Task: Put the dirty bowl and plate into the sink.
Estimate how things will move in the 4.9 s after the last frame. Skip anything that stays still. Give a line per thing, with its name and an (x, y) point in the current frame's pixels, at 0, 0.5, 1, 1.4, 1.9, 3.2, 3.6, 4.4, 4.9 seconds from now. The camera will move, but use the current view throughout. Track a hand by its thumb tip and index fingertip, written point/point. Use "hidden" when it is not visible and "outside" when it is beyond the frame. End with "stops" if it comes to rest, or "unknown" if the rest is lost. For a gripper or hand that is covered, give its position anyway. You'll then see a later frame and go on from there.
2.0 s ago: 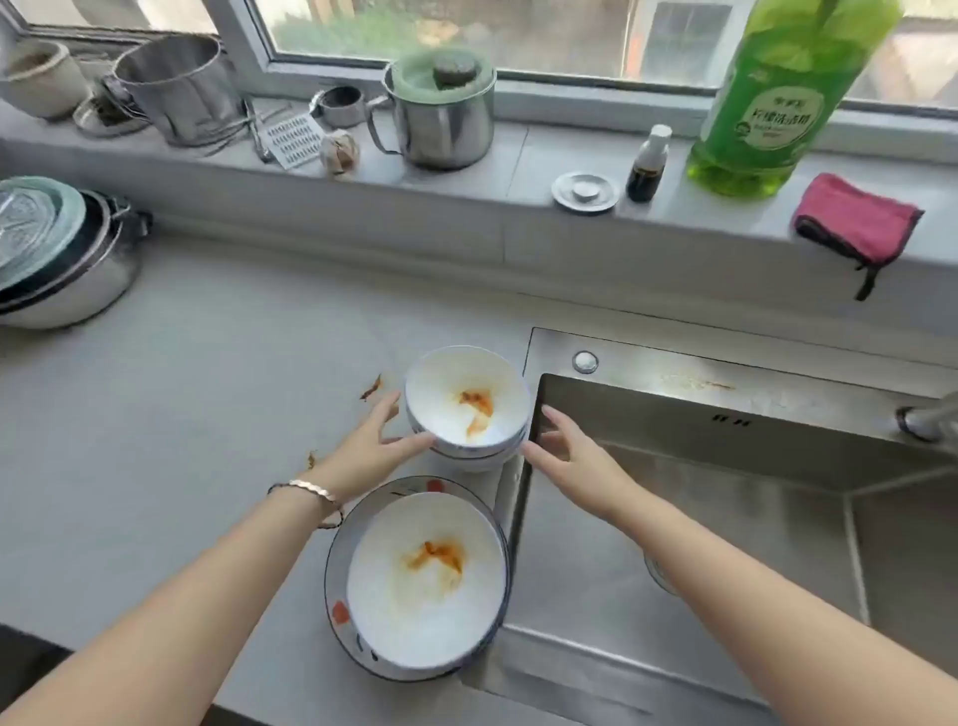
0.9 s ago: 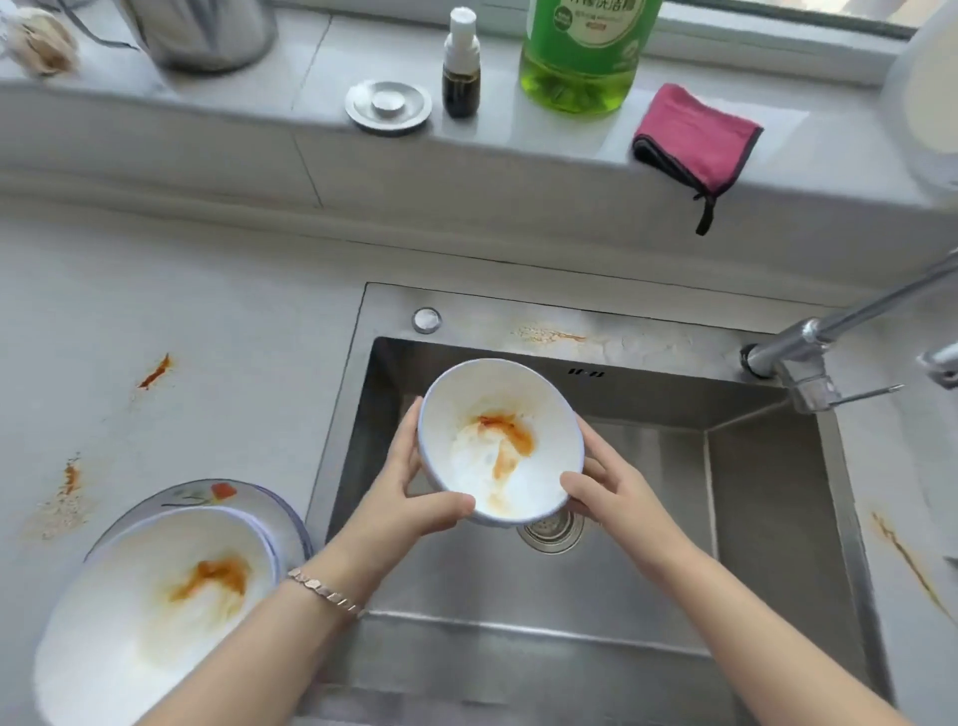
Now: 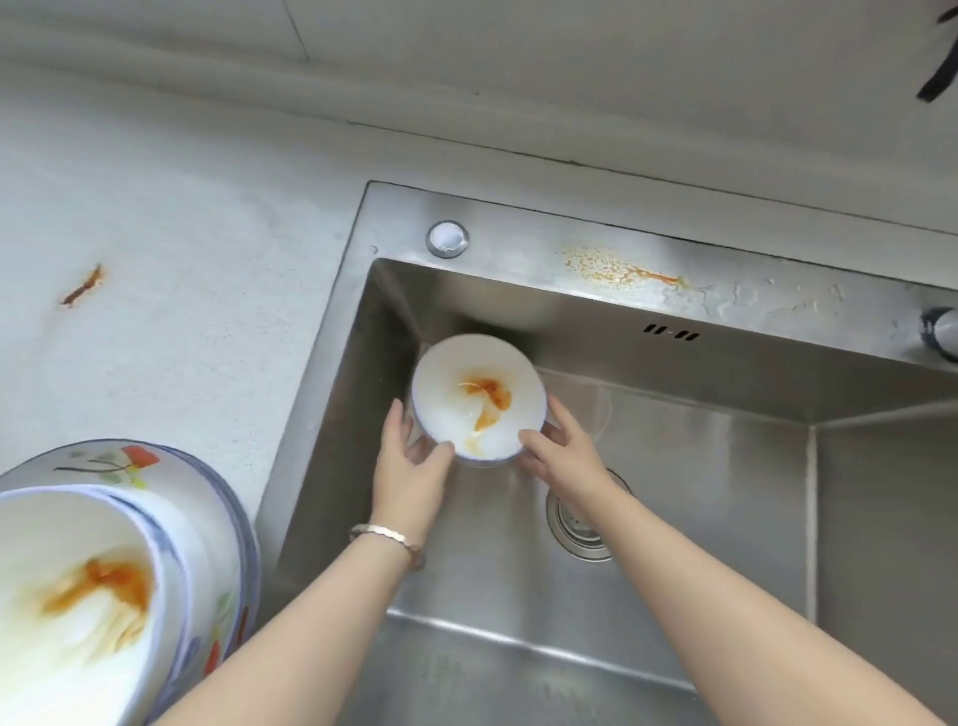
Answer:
white bowl with blue rim: (67, 606) (67, 606) (48, 637) (303, 658) (695, 537) (607, 416) stops
white plate with flower pattern: (150, 554) (150, 554) (150, 554) (150, 554) (150, 554) (150, 554) (131, 593) (644, 656) (724, 569)
left hand: (453, 445)/(399, 399) (40, 621)/(45, 602) outside outside/(42, 651) (633, 543)/(633, 485) (214, 599)/(244, 579) outside (479, 635)/(550, 623) (633, 558)/(656, 528)
right hand: (519, 439)/(531, 391) (388, 559)/(401, 513) outside/(135, 555) outside/(453, 584) (779, 609)/(755, 529) (458, 596)/(452, 562) (212, 606)/(248, 552) outside/(778, 641) (827, 606)/(789, 568)

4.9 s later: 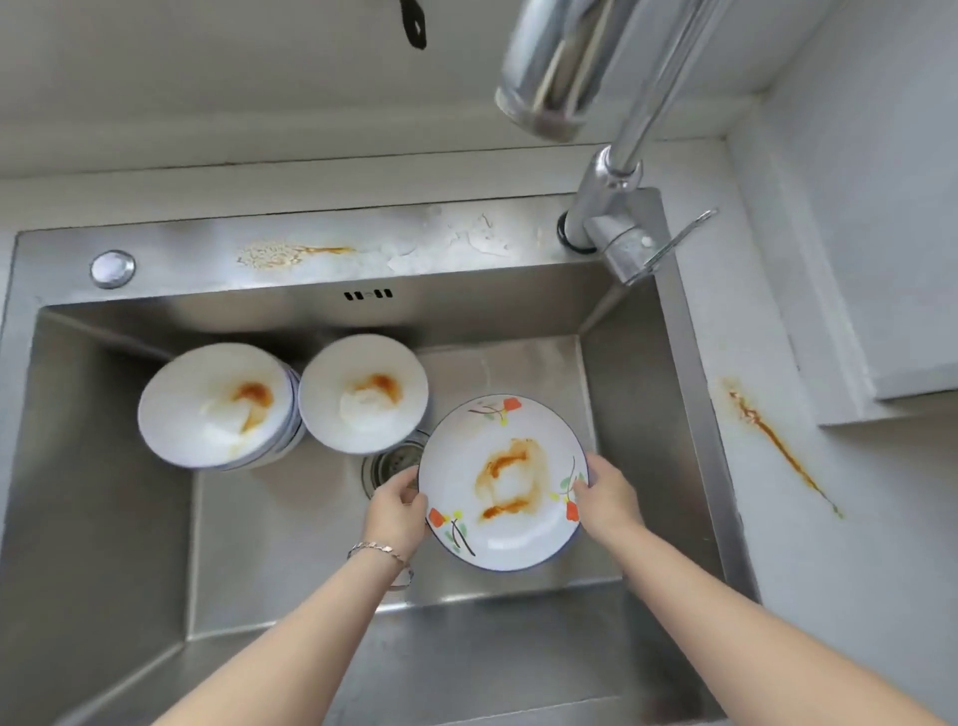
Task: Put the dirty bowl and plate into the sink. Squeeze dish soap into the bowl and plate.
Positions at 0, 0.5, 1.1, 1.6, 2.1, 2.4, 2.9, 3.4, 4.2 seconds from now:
white plate with flower pattern: (503, 482) (515, 431) (489, 402) stops
green dish soap pump bottle: outside outside outside outside outside outside outside (447, 613) (593, 621)
left hand: (419, 501)/(436, 468) (461, 478)/(453, 429) (336, 495)/(355, 475) unknown
right hand: (587, 482)/(561, 462) (583, 436)/(573, 411) (465, 469)/(464, 459) outside outside outside unknown

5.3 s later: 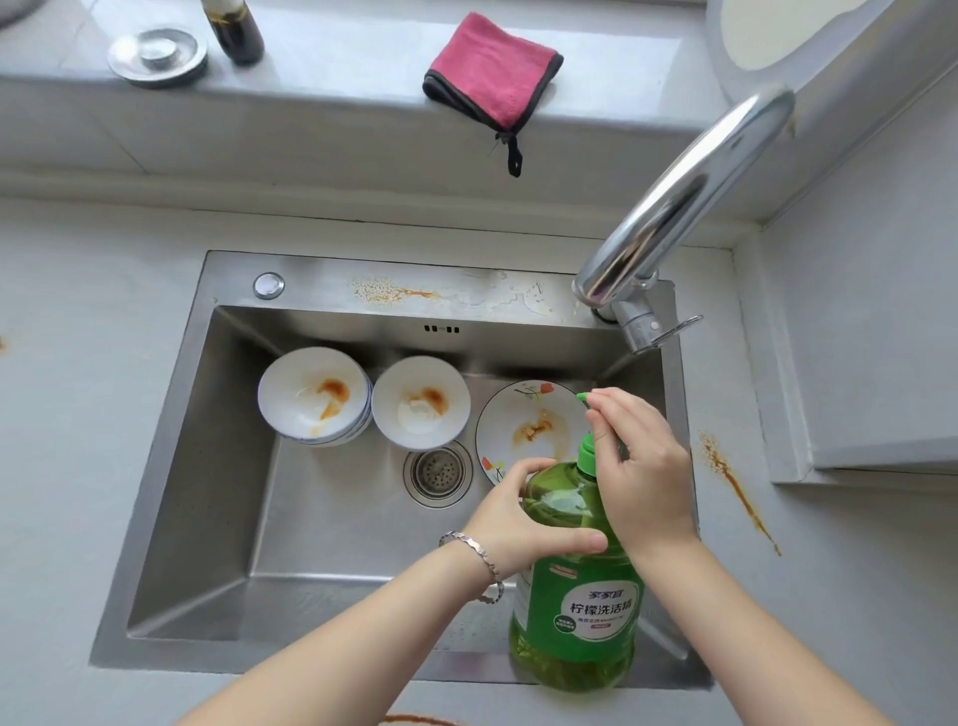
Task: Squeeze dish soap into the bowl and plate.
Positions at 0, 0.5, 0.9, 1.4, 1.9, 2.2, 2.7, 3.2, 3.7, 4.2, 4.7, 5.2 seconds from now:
white bowl with blue rim: (314, 394) (314, 394) (314, 394) (314, 394) (314, 394) (314, 394) (314, 394) (314, 394) (314, 394) (314, 394) (310, 393) (299, 415)
green dish soap pump bottle: (576, 576) (578, 573) (492, 565) (395, 547) (400, 540) (398, 539) (293, 546) (300, 549) (329, 519) (412, 538) (461, 493) (457, 493)
left hand: (599, 542)/(561, 464) (609, 546)/(565, 463) (501, 550)/(480, 457) (398, 516)/(404, 438) (404, 497)/(406, 439) (408, 499)/(411, 437) (284, 503)/(304, 440) (302, 493)/(306, 440) (329, 552)/(345, 432) (401, 594)/(410, 468) (291, 419)/(277, 415) (256, 454)/(259, 421)
right hand: (596, 411)/(589, 392) (587, 427)/(577, 407) (500, 411)/(496, 382) (414, 398)/(417, 376) (416, 406)/(416, 385) (422, 398)/(424, 377) (297, 382)/(301, 361) (306, 397)/(306, 381) (328, 417)/(334, 410) (410, 541)/(434, 520) (460, 495)/(485, 471) (467, 507)/(483, 486)

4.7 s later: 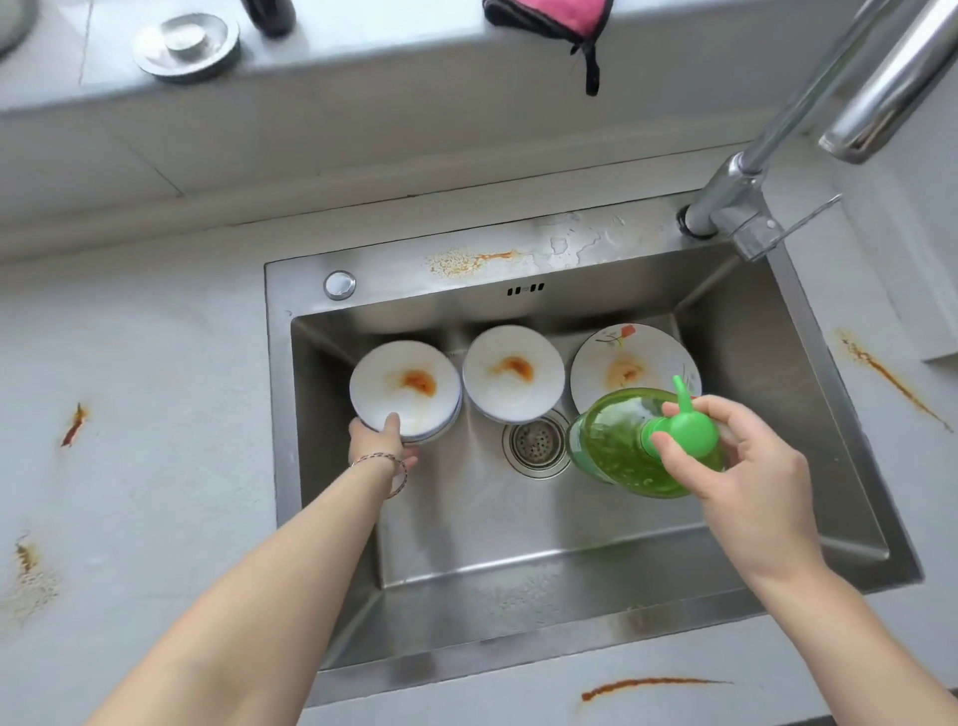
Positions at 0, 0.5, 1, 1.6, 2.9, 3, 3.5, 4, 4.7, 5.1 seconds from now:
white bowl with blue rim: (404, 389) (411, 411) (465, 520) (421, 534) stops
white bowl with blue rim: (513, 373) (513, 373) (513, 373) (513, 373) (538, 490) (535, 491) (530, 520) (501, 516) stops
green dish soap pump bottle: (635, 442) (624, 442) (643, 446) (651, 438) (724, 435) (722, 436) (687, 450) (609, 485) (433, 528) (448, 538)
left hand: (393, 419)/(372, 420) (378, 460)/(366, 428) (422, 533)/(419, 496) (460, 481)/(430, 456) (488, 497)/(485, 459) (491, 503)/(484, 466) (481, 530)/(479, 493) (616, 569)/(543, 397) (465, 494)/(436, 426) (453, 470)/(433, 423)
right hand: (647, 440)/(671, 408) (652, 453)/(674, 425) (671, 455)/(689, 421) (680, 442)/(707, 413) (754, 449)/(782, 416) (753, 449)/(781, 416) (726, 458)/(741, 422) (633, 467)/(617, 394) (409, 390)/(417, 382) (400, 367)/(402, 353)

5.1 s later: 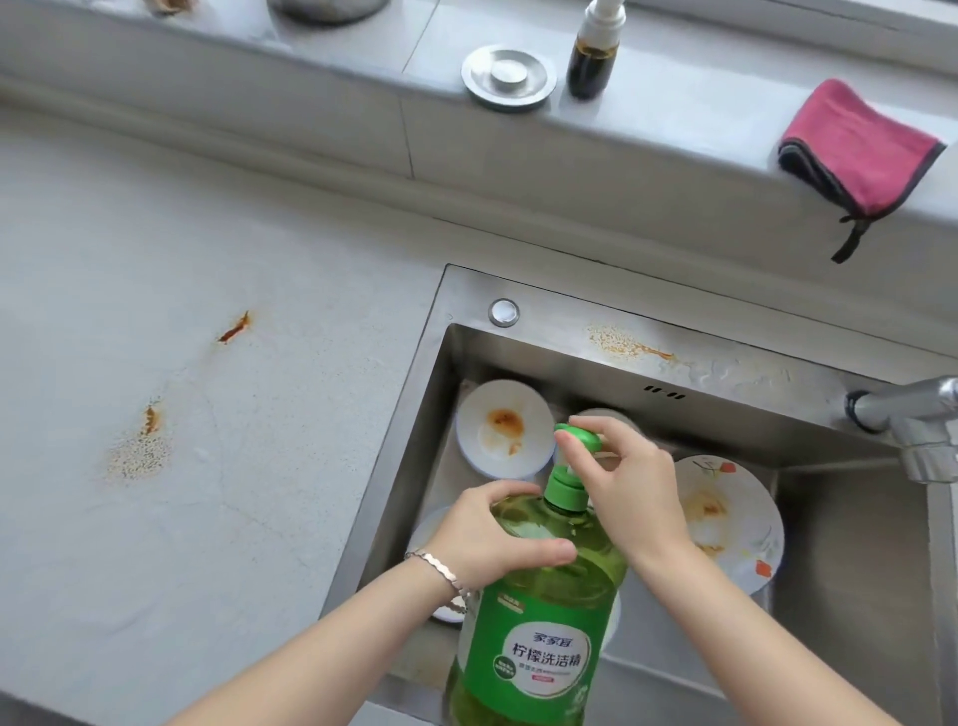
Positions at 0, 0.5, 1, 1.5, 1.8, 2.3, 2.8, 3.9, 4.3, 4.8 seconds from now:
white bowl with blue rim: (504, 428) (504, 428) (504, 428) (504, 428) (504, 428) (504, 428) (506, 429) (606, 458) (602, 458) (600, 447)
green dish soap pump bottle: (539, 614) (534, 601) (576, 609) (643, 645) (640, 634) (658, 574) (715, 508) (827, 549) (843, 563) (680, 540)
left hand: (575, 555)/(549, 488) (570, 539)/(549, 481) (613, 551)/(585, 496) (680, 574)/(650, 521) (677, 569)/(642, 518) (669, 601)/(643, 484) (479, 452)/(450, 432) (564, 474)/(558, 445) (570, 479)/(557, 452) (673, 637)/(649, 461)
right hand: (558, 432)/(562, 418) (562, 436)/(560, 424) (605, 442)/(606, 426) (667, 461)/(666, 447) (658, 465)/(657, 454) (707, 511)/(707, 476) (735, 501)/(744, 472) (880, 571)/(896, 543) (892, 587)/(911, 555) (719, 493)/(725, 439)

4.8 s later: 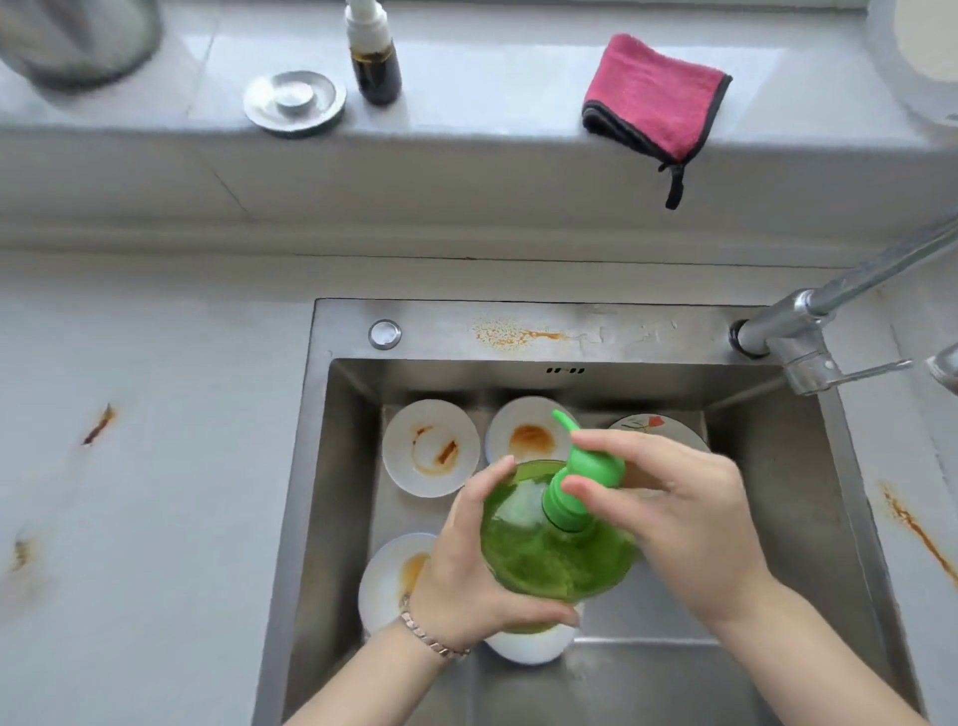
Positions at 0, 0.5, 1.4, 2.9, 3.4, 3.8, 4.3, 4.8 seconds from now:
white plate with flower pattern: (659, 434) (659, 434) (659, 434) (661, 483) (657, 497) (667, 573) (681, 588) (687, 584)
green dish soap pump bottle: (554, 536) (448, 617) (481, 622) (907, 589) (936, 613) outside outside outside
left hand: (581, 630)/(525, 457) (470, 595)/(439, 503) (508, 605)/(479, 502) (603, 510)/(602, 504) (594, 520)/(589, 501) (581, 563)/(591, 545) (597, 578)/(609, 562) (627, 581)/(618, 543)
right hand: (563, 485)/(566, 425) (439, 448)/(449, 428) (493, 451)/(492, 438) outside outside outside outside outside

